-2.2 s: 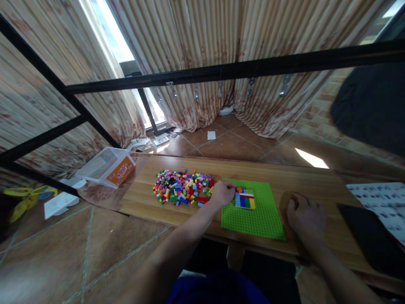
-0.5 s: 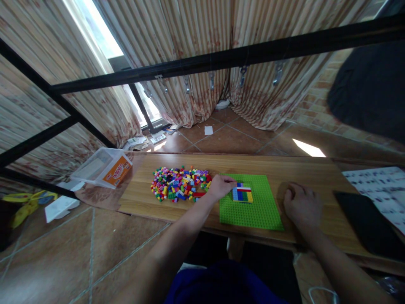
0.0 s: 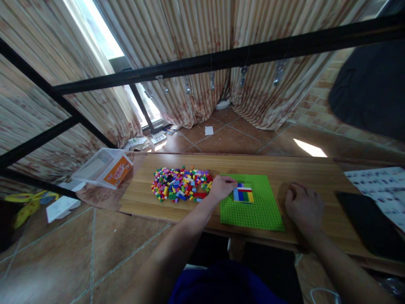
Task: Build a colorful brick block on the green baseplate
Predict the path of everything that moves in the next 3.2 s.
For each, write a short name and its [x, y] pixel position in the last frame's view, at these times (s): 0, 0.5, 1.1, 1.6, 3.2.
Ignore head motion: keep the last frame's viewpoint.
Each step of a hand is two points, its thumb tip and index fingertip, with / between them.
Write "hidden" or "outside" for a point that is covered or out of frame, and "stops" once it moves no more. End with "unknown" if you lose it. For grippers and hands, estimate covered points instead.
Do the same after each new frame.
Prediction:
left hand: [236, 184]/[237, 183] [237, 185]/[237, 182] [236, 185]/[237, 183] [236, 185]/[237, 184] [230, 203]/[227, 184]

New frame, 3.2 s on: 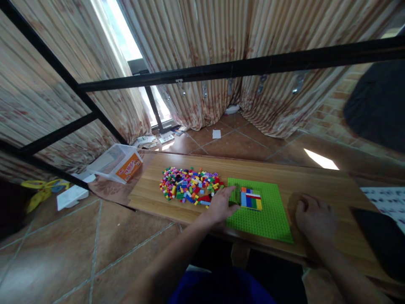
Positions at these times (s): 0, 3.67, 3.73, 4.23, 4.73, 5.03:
small lime green brick: hidden hidden hidden hidden [209, 199] [234, 212]
left hand: [237, 208]/[235, 189] [184, 189]/[186, 188] [187, 191]/[188, 189] [190, 194]/[191, 189] [210, 202]/[210, 196] [237, 213]/[236, 209]

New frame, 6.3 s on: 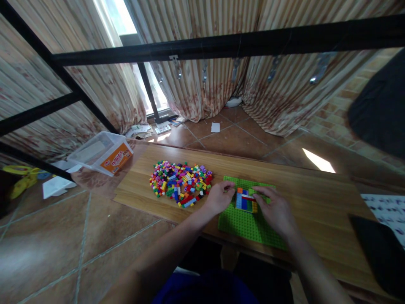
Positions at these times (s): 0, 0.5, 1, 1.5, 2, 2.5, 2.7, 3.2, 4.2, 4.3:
small light blue brick: hidden hidden hidden hidden hidden hidden hidden [224, 216] [254, 192] [253, 192]
left hand: [233, 191]/[236, 188] [238, 188]/[242, 186] [244, 188]/[243, 187] [243, 190]/[244, 188] [239, 192]/[236, 185] [168, 184]/[169, 178] [172, 181]/[173, 178] [219, 219]/[224, 218] [241, 184]/[245, 184] [245, 184]/[247, 183]
right hand: [254, 193]/[251, 190] [248, 192]/[244, 190] [247, 192]/[243, 191] [247, 193]/[244, 190] [257, 203]/[257, 195] [213, 237]/[209, 231] [216, 235]/[212, 230] [226, 224]/[226, 214] [254, 194]/[251, 190] [254, 195]/[251, 191]

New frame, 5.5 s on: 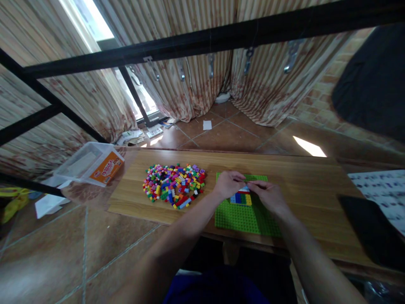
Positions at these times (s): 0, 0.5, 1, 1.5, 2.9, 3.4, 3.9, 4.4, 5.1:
long light blue brick: [185, 203] [185, 203] [185, 203] [185, 203] [196, 200] [209, 207] [224, 207] [232, 202] [234, 195]
left hand: [244, 185]/[247, 182] [244, 186]/[246, 180] [207, 201]/[211, 197] [178, 215]/[178, 205] [181, 210]/[181, 199] [207, 208]/[211, 205] [223, 207]/[223, 204] [229, 200]/[232, 198] [230, 193]/[232, 191]
right hand: [246, 183]/[246, 184] [245, 184]/[246, 183] [267, 201]/[264, 199] [209, 229]/[207, 226] [200, 204]/[200, 204] [215, 212]/[213, 209] [231, 212]/[228, 207] [233, 212]/[233, 207] [240, 200]/[237, 196]

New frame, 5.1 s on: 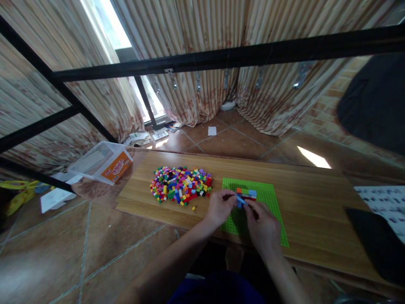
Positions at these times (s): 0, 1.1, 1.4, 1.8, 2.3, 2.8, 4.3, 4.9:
long light blue brick: [241, 200] [244, 195] [244, 195] [244, 195] [244, 198] [227, 201] [204, 198] [204, 198]
red brick: hidden hidden hidden hidden hidden hidden [215, 207] [238, 208]
left hand: [237, 198]/[239, 197] [234, 191]/[237, 190] [236, 192]/[237, 191] [236, 192]/[237, 190] [235, 200]/[237, 195] [204, 211]/[208, 208] [215, 210]/[217, 211] [229, 212]/[230, 208]
right hand: [247, 206]/[243, 201] [259, 194]/[257, 191] [254, 193]/[254, 191] [252, 193]/[254, 191] [248, 202]/[248, 196] [227, 204]/[229, 202] [214, 212]/[211, 205] [240, 213]/[238, 209]

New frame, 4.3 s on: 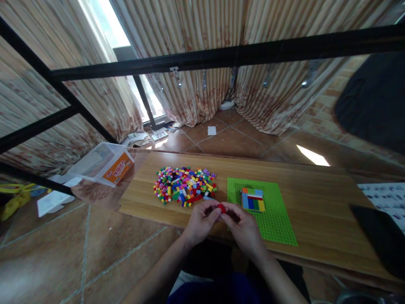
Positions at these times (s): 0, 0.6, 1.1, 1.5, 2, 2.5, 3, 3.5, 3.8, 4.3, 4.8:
red brick: [222, 208] [246, 208] [261, 196] [259, 196] [252, 195] [246, 194] stops
left hand: [223, 210]/[225, 211] [237, 212]/[237, 208] [238, 199]/[237, 192] [239, 198]/[239, 192] [240, 198]/[241, 192] [242, 197]/[244, 192] [243, 197]/[245, 193] [245, 197]/[244, 189] [240, 192]/[242, 189] stops
right hand: [222, 213]/[218, 206] [248, 213]/[245, 208] [262, 199]/[259, 196] [261, 199]/[258, 196] [255, 197]/[251, 195] [251, 197]/[248, 194] [261, 194]/[257, 193] [252, 191]/[254, 188] [254, 191]/[254, 188] [249, 191]/[252, 187] [248, 191]/[251, 187]

